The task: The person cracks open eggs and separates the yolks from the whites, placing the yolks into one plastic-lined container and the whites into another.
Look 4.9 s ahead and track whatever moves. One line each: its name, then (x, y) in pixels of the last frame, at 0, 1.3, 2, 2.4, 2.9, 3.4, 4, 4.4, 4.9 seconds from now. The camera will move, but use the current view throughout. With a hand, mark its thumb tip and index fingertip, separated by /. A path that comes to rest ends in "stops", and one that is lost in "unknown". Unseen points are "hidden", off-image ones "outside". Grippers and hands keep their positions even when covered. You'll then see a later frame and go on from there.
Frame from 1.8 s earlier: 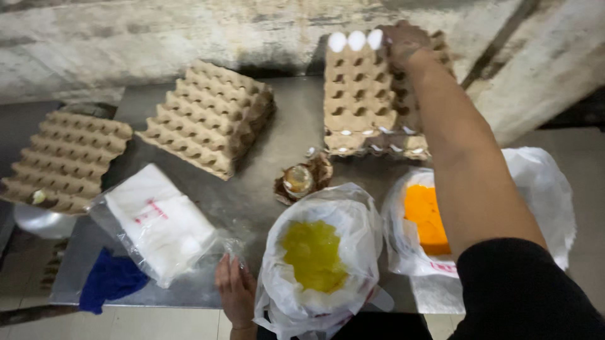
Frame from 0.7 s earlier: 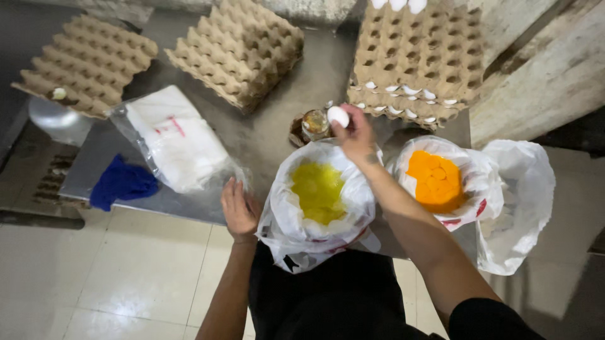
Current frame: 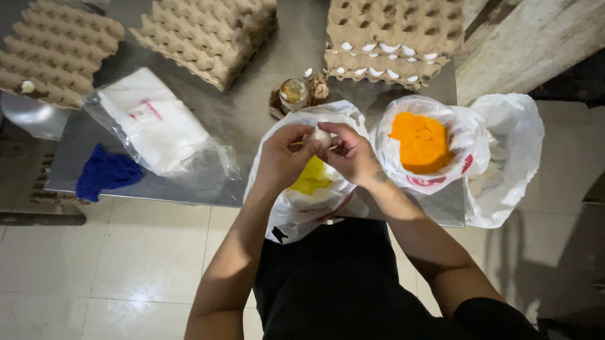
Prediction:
white egg: (320, 138) (308, 128) (494, 102) hidden hidden hidden hidden hidden hidden
white egg: outside outside outside outside outside (353, 4) (308, 69) (315, 85) (322, 129)
left hand: (317, 142)/(312, 128) (277, 120)/(287, 117) (477, 80)/(478, 79) (282, 99)/(277, 79) (233, 167)/(232, 166) (231, 158)/(227, 149) (224, 159)/(221, 150) (205, 157)/(199, 144) (321, 138)/(313, 125)
right hand: (318, 152)/(319, 127) (325, 147)/(327, 124) (499, 130)/(516, 109) (574, 253)/(600, 259) outside outside (305, 79)/(309, 58) (329, 79)/(318, 73) (322, 146)/(322, 121)

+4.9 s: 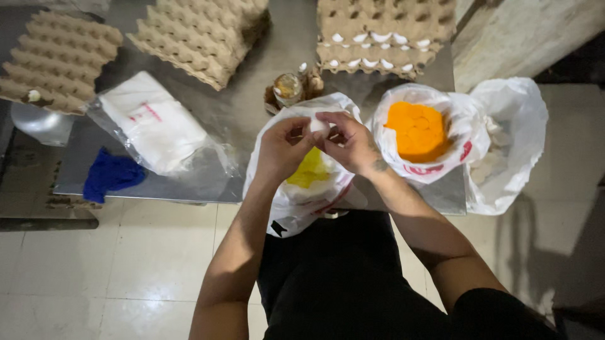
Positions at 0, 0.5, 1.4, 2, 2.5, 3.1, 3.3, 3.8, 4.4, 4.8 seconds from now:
white egg: (319, 126) (322, 131) (303, 129) (305, 129) (313, 128) (304, 133) (322, 127) (438, 123) hidden hidden
left hand: (317, 135)/(308, 122) (322, 137)/(315, 120) (296, 139)/(298, 129) (296, 136)/(286, 123) (285, 128)/(291, 121) (291, 121)/(297, 116) (302, 116)/(310, 111) (430, 114)/(427, 104) (233, 147)/(227, 140) (236, 162)/(228, 155)
right hand: (318, 143)/(317, 118) (324, 143)/(324, 122) (316, 141)/(311, 115) (316, 143)/(317, 118) (332, 137)/(344, 109) (307, 169)/(327, 117) (335, 156)/(359, 117) (436, 139)/(460, 122) (587, 103)/outside outside

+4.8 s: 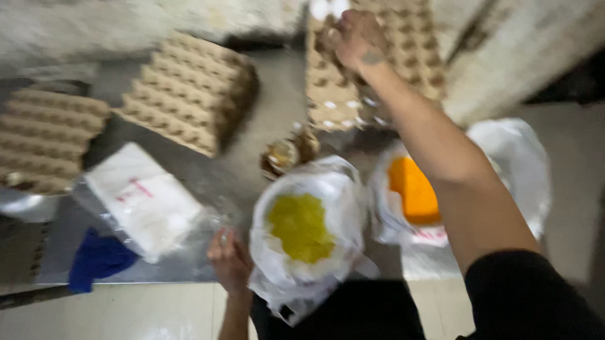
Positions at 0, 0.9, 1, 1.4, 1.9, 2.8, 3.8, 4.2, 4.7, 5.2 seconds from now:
white egg: (320, 8) (365, 5) (373, 26) (361, 80) (294, 147) (319, 210) (310, 207) (312, 207) (311, 210) (307, 206)
white egg: (338, 7) (380, 21) (386, 40) (383, 49) (386, 55) stops
left hand: (238, 240)/(229, 233) (236, 232)/(226, 225) (235, 233)/(225, 227) (232, 237)/(222, 233) (235, 242)/(223, 235) (317, 214)/(311, 198) (282, 201)/(284, 191) (309, 216)/(302, 200) (303, 213)/(304, 199) (292, 219)/(278, 201)
right hand: (334, 28)/(346, 9) outside (376, 13)/(380, 20) (373, 86)/(372, 61) (293, 155)/(299, 135) (322, 223)/(318, 195) (333, 214)/(329, 193) (326, 213)/(325, 191) (326, 221)/(321, 203) (327, 208)/(327, 184)

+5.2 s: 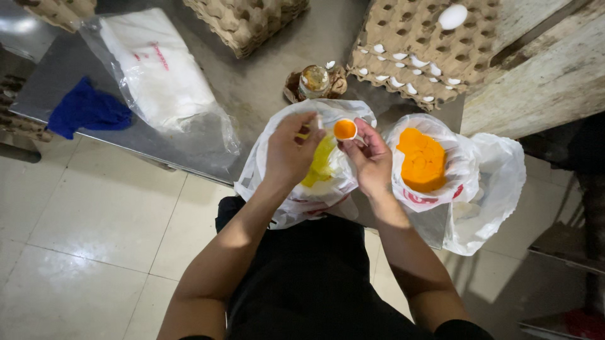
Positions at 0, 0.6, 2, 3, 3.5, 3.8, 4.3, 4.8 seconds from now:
white egg: (453, 17) (453, 17) (449, 19) (442, 16) (344, 70) (343, 80) (349, 124) (349, 133)
left hand: (323, 133)/(314, 114) (330, 141)/(329, 128) (247, 152)/(239, 144) (251, 143)/(241, 135) (248, 146)/(239, 136) (246, 147)/(237, 136) (341, 128)/(339, 107) (347, 136)/(343, 123)
right hand: (348, 143)/(356, 121) (352, 145)/(355, 129) (454, 39)/(463, 34) (432, 28)/(447, 7) (336, 81)/(346, 63) (346, 83)/(347, 72) (358, 128)/(345, 116) (341, 143)/(342, 124)

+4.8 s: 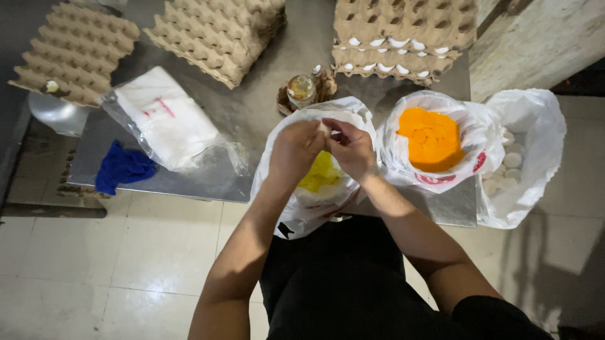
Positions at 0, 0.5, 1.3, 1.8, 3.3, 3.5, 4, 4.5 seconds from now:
white egg: (325, 130) (315, 126) (314, 128) (310, 128) (423, 123) (437, 122) hidden hidden
brown cardboard egg tray: (405, 19) (405, 19) (405, 19) (405, 19) (405, 19) (405, 19) outside outside
left hand: (323, 134)/(318, 123) (301, 118)/(301, 110) (300, 133)/(303, 127) (299, 132)/(291, 122) (392, 106)/(394, 94) (427, 112)/(428, 104) (368, 40)/(376, 14) outside
right hand: (325, 140)/(323, 122) (331, 139)/(329, 118) (329, 133)/(322, 112) (324, 140)/(324, 116) (433, 142)/(473, 120) (439, 141)/(461, 123) (515, 162)/(544, 150) (519, 176)/(533, 175)

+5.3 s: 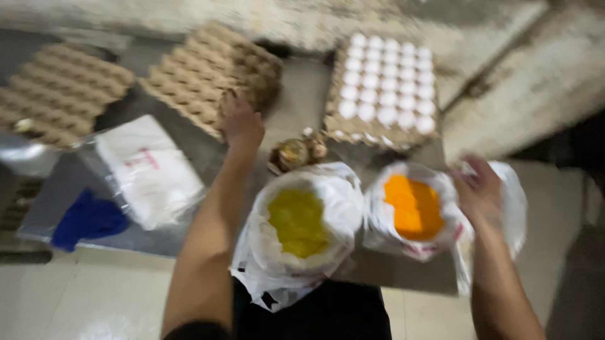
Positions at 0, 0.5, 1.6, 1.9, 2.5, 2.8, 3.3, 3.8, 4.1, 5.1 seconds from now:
brown cardboard egg tray: (210, 77) (209, 101) stops
white egg: (425, 124) (430, 130) (319, 206) (327, 212) (319, 215) (310, 210) (311, 217) (312, 215) (311, 213) (395, 219)
left hand: (257, 117)/(237, 90) (214, 241)/(205, 235) (303, 217)/(297, 196) (325, 225)/(321, 208) (322, 227)/(315, 218) (294, 206)/(298, 199) (305, 228)/(305, 215) (305, 222)/(305, 211) (296, 235)/(280, 210) (363, 220)/(354, 204)
right hand: (453, 174)/(464, 160) (422, 135)/(437, 121) (338, 198)/(322, 196) (324, 232)/(327, 208) (320, 227)/(321, 208) (327, 226)/(327, 204) (323, 234)/(323, 211) (319, 228)/(323, 206) (325, 222)/(331, 198) (405, 234)/(426, 216)

